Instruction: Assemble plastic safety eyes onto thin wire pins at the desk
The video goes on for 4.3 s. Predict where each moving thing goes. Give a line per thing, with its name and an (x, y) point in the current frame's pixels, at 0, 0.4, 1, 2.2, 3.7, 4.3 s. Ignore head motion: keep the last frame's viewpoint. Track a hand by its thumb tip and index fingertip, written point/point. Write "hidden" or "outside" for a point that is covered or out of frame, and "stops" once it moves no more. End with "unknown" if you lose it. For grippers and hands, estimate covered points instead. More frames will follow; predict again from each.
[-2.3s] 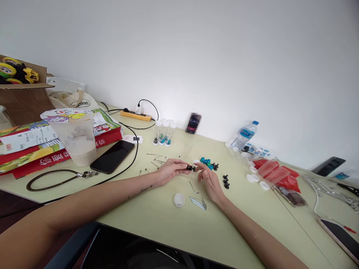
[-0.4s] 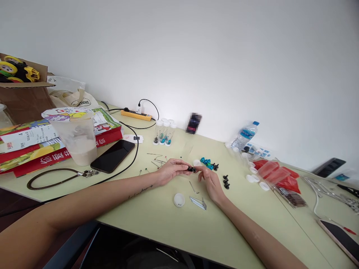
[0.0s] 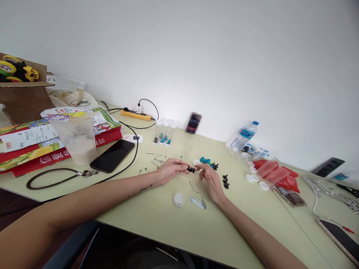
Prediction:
right hand: (206, 170)/(194, 167) (206, 170)/(194, 168) (206, 170)/(194, 169) (196, 173)/(195, 172) stops

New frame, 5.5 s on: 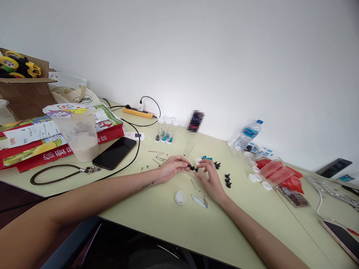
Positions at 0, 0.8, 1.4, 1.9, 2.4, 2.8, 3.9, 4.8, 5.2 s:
right hand: (198, 171)/(197, 168) (199, 170)/(196, 171) (197, 172)/(196, 169) (201, 170)/(194, 168) (204, 168)/(196, 166) stops

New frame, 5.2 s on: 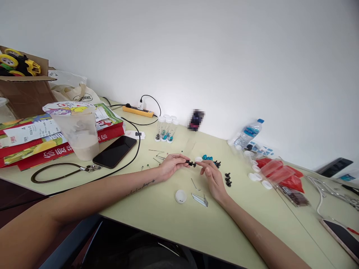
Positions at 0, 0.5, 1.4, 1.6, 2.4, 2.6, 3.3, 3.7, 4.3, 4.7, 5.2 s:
black safety eyes on wire pin: (191, 164) (191, 164) (191, 164) (191, 163) (191, 163) (190, 163) (191, 164) (196, 170) (191, 170) (191, 163) (204, 137)
left hand: (187, 160)/(188, 160) (187, 160)/(188, 160) (187, 160)/(188, 159) (187, 160)/(188, 159) (186, 160)/(188, 159) (187, 160)/(188, 159) (187, 161)/(189, 160) (193, 167)/(194, 168) (195, 168)/(195, 171) (192, 160)/(199, 165) (191, 157)/(188, 148)
right hand: (206, 167)/(196, 166) (204, 168)/(194, 165) (204, 169)/(194, 166) (205, 168)/(197, 161) (204, 169)/(194, 162) (203, 170)/(192, 166) (202, 170)/(193, 165) (197, 173)/(195, 173) (204, 167)/(199, 165) (208, 157)/(201, 159) (234, 134)/(221, 131)

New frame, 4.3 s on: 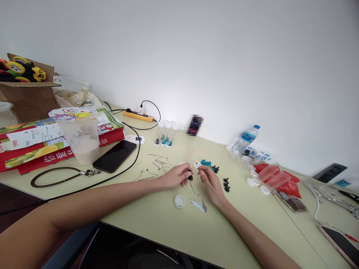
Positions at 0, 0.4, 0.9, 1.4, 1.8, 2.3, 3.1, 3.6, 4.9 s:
black safety eyes on wire pin: (190, 175) (190, 168) (203, 143) (200, 145) (191, 152) (185, 159) (184, 167) (185, 166) (188, 174)
clear plastic tube: (189, 149) (189, 149) (189, 149) (187, 153) (185, 156) (186, 158) (189, 165) (189, 160) (194, 170)
thin wire pin: (192, 189) (192, 189) (192, 189) (192, 189) (192, 189) (192, 189) (192, 189) (192, 189) (209, 167)
left hand: (194, 173)/(194, 176) (191, 165)/(197, 170) (190, 162)/(186, 153) (187, 161)/(189, 154) (185, 159)/(187, 151) (187, 162)/(190, 154) (194, 172)/(194, 167) (186, 170)/(190, 156) (196, 181)/(197, 173)
right hand: (203, 172)/(198, 170) (206, 162)/(199, 164) (230, 140)/(219, 138) (223, 142)/(213, 138) (214, 150)/(200, 146) (208, 160)/(195, 156) (199, 161)/(194, 162) (197, 188)/(200, 187) (221, 166)/(219, 168)

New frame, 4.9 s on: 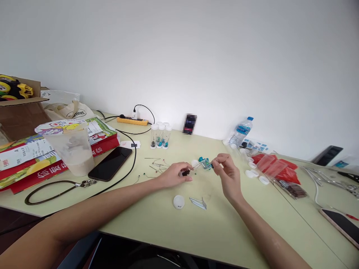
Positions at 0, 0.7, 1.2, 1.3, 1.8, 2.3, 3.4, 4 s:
black safety eyes on wire pin: (185, 173) (184, 167) (185, 170) (185, 168) (187, 173) (184, 175) (189, 181) (191, 180)
clear plastic tube: (190, 169) (185, 160) (189, 163) (189, 163) (190, 168) (193, 174) (195, 176) (198, 174)
small white tube cap: (195, 163) (195, 163) (197, 167) (198, 170) (202, 173) (209, 162) (206, 169) (208, 165)
left hand: (193, 179)/(194, 171) (189, 168)/(189, 162) (190, 173)/(190, 166) (191, 174)/(190, 167) (193, 180)/(192, 172) (194, 180)/(197, 174) (195, 188)/(197, 184) (199, 188)/(199, 163)
right hand: (215, 162)/(213, 164) (201, 169)/(199, 161) (198, 171)/(194, 166) (198, 171)/(195, 168) (198, 172)/(197, 173) (216, 160)/(207, 153) (205, 175)/(201, 162) (209, 170)/(205, 159)

